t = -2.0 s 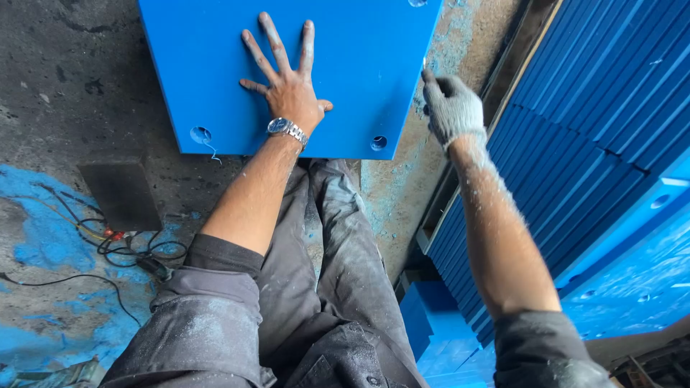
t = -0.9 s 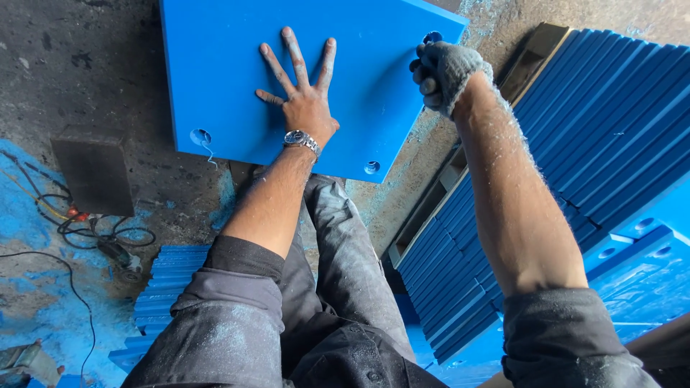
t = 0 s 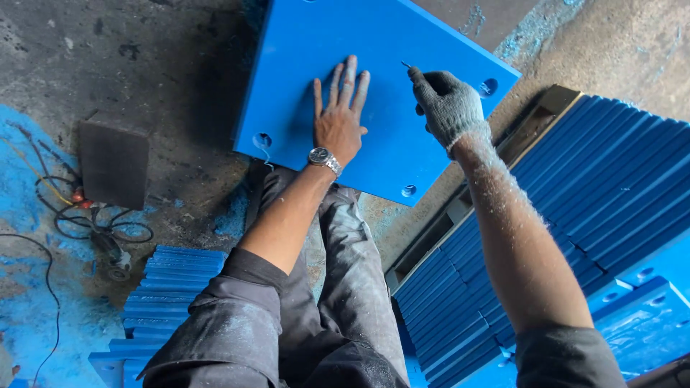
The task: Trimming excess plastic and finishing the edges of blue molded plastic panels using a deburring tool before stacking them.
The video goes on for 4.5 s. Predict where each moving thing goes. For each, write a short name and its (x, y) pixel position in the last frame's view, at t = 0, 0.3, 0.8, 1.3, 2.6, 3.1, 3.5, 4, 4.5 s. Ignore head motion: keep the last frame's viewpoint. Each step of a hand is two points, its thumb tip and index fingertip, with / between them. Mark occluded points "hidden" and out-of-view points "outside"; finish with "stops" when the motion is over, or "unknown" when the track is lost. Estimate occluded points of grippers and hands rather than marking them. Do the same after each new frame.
hand deburring tool: (411, 69) (334, 5) outside outside (257, 136) (265, 153) (258, 139) (411, 197) (449, 196)
blue plastic panel with four holes: (361, 92) (361, 92) (361, 92) (361, 92) (361, 92) (361, 92) (361, 92) (379, 88) (356, 126)
left hand: (365, 128)/(365, 69) (308, 105)/(240, 57) (307, 101)/(246, 60) (306, 100)/(247, 59) (290, 156)/(226, 125) (284, 149)/(227, 124) (287, 156)/(228, 124) (270, 137)/(248, 113) (269, 188)/(254, 184)
right hand: (409, 75)/(417, 89) (338, 8)/(352, 13) (333, 0)/(357, 13) outside (257, 144)/(272, 136) (261, 153)/(277, 168) (272, 132)/(255, 139) (398, 194)/(408, 195) (428, 197)/(431, 197)

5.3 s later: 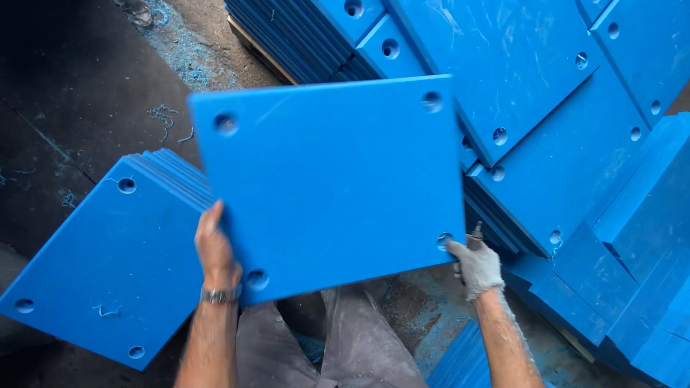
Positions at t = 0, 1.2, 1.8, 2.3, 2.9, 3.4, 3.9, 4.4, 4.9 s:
hand deburring tool: (475, 236) (225, 253) (205, 246) (212, 263) (218, 246) (123, 186) (129, 176) (97, 195) (85, 220)
left hand: (216, 205)/(226, 200) (198, 299)/(148, 289) (192, 297)/(132, 286) (194, 296)/(133, 286) (192, 296)/(134, 283) (165, 269)/(86, 263) (164, 271)/(83, 265) (165, 271)/(85, 266) (155, 275)/(78, 267)
right hand: (449, 245)/(458, 241) (225, 256)/(226, 246) (208, 252)/(212, 244) (208, 265)/(219, 268) (220, 236)/(210, 241) (127, 188)/(129, 183) (135, 180)/(139, 170) (90, 183)/(99, 191) (86, 217)/(93, 227)

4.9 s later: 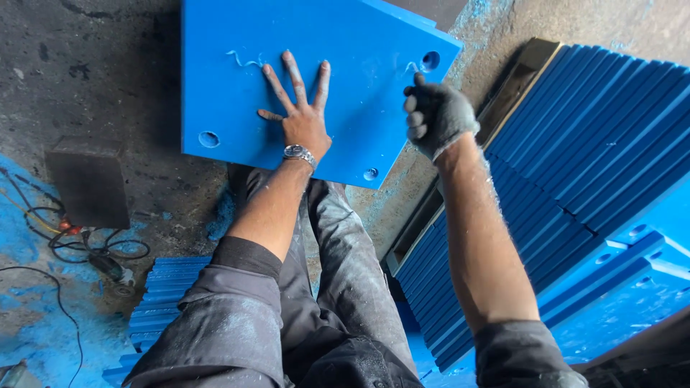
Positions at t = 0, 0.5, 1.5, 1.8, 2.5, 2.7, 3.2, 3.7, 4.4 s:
hand deburring tool: (418, 78) outside outside (215, 46) (207, 138) (224, 150) (194, 141) (214, 147) (228, 147)
left hand: (322, 129)/(327, 62) (248, 113)/(163, 57) (250, 109)/(184, 60) (247, 111)/(180, 72) (237, 156)/(177, 131) (240, 156)/(179, 130) (239, 155)/(181, 131) stops
right hand: (425, 79)/(411, 89) (242, 1)/outside outside (214, 55)/(233, 60) (207, 147)/(224, 139) (218, 151)/(242, 152) (205, 128)/(199, 141) (207, 167)/(216, 152) (235, 144)/(227, 150)

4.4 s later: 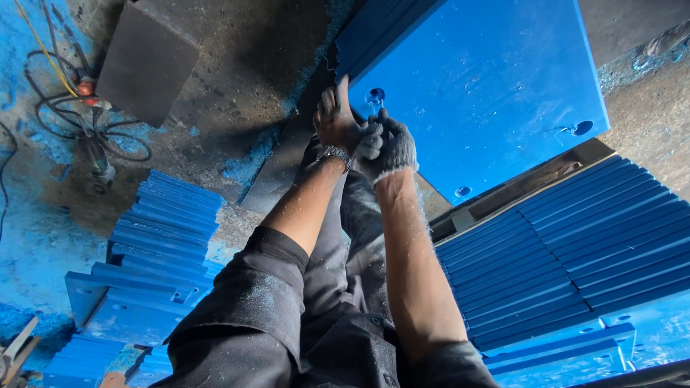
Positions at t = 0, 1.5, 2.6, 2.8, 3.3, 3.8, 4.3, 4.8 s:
hand deburring tool: (383, 113) (470, 352) (484, 274) (479, 234) (464, 193) (470, 202) (464, 193) (513, 203)
blue plastic panel with four holes: (482, 86) (520, 295) outside hidden hidden hidden hidden hidden
left hand: (370, 122)/(343, 73) (478, 236)/(469, 224) (421, 216)/(419, 205) (421, 183)/(444, 150) (419, 164)/(471, 134) (423, 165)/(476, 136) (422, 166)/(474, 136) (441, 158)/(489, 120)
right hand: (391, 114)/(382, 116) (463, 350)/(460, 347) (482, 280)/(483, 270) (477, 241)/(478, 231) (462, 201)/(463, 198) (468, 206)/(465, 202) (466, 189)/(464, 193) (517, 207)/(502, 206)

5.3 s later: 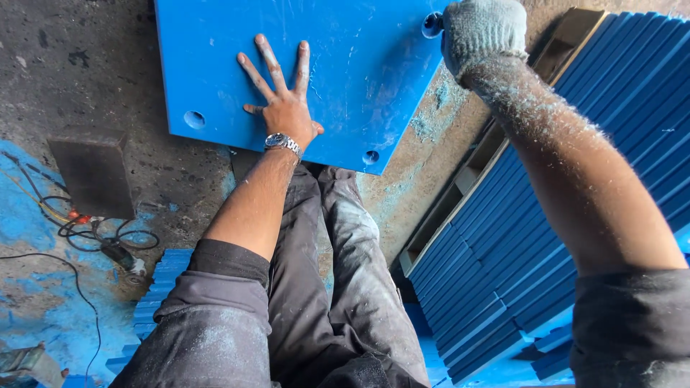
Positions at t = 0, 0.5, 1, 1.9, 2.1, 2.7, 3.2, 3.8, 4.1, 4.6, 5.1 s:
hand deburring tool: (442, 22) (437, 47) (437, 16) (456, 21) (419, 44) outside outside outside outside (191, 124) (215, 127)
left hand: (324, 126)/(304, 42) (325, 122)/(305, 43) (325, 127)/(307, 42) (312, 116)/(304, 45) (320, 124)/(303, 52) (237, 89)/(155, 50) (236, 87)/(159, 49) (237, 84)/(161, 50) (236, 87)/(163, 49) (233, 146)/(172, 119) (231, 140)/(159, 120)
right hand: (453, 33)/(463, 28) (432, 48)/(435, 74) outside/(439, 5) (452, 22)/(469, 33) (417, 48)/(422, 70) outside outside outside outside/(225, 6) (194, 133)/(207, 119) (212, 134)/(232, 132)

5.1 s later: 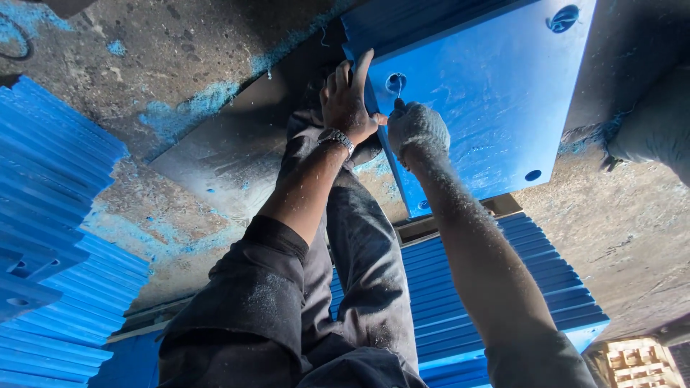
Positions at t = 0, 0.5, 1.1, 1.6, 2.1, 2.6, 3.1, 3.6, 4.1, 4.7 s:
hand deburring tool: (399, 105) (408, 79) (425, 203) (437, 216) (431, 295) outside outside (420, 252) (429, 206) (422, 212)
blue plastic panel with four holes: (483, 108) (483, 108) (480, 104) (466, 126) (435, 212) (441, 372) outside hidden hidden hidden
left hand: (383, 117)/(367, 49) (383, 117)/(364, 49) (388, 72)/(387, 52) (386, 92)/(380, 60) (386, 136)/(375, 133) (516, 367)/(502, 342) (468, 356)/(460, 347) (393, 176)/(414, 154) (395, 152)/(461, 133) (397, 155)/(465, 134)
right hand: (396, 109)/(403, 121) (407, 84)/(408, 96) (411, 206)/(411, 213) (428, 208)/(436, 209) (429, 301)/(422, 304) outside outside (423, 256)/(414, 252) (430, 207)/(423, 215) (426, 213)/(413, 218)

